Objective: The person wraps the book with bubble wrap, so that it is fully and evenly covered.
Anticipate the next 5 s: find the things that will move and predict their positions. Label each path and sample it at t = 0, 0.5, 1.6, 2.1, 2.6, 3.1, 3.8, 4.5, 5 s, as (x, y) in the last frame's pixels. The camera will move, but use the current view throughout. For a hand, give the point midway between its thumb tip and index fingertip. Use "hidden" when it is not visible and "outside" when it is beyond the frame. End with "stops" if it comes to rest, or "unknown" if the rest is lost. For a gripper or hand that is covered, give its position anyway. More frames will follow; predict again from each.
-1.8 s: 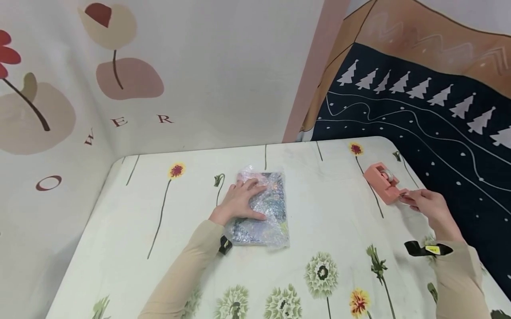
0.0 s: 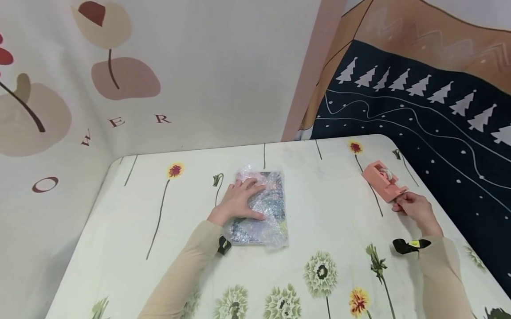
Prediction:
strip of clear tape: hidden hidden (399, 199) (397, 203) (369, 188) (312, 186) (268, 187) (261, 190) hidden
right hand: (391, 200) (393, 200) (393, 203) (390, 203) (361, 189) (304, 188) (265, 193) (255, 196) (252, 200)

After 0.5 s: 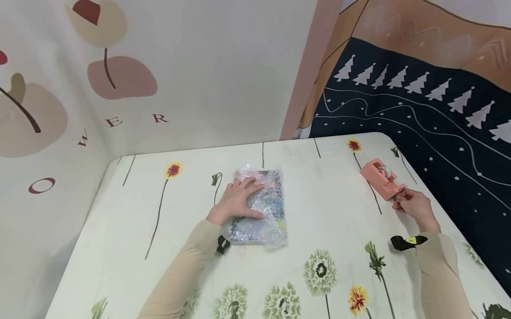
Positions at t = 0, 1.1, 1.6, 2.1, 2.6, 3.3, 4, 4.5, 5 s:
strip of clear tape: hidden (398, 197) (396, 201) (367, 186) (311, 185) (267, 186) (260, 189) hidden hidden
right hand: (391, 198) (392, 201) (389, 200) (359, 187) (303, 187) (264, 192) (253, 195) (251, 199) (251, 202)

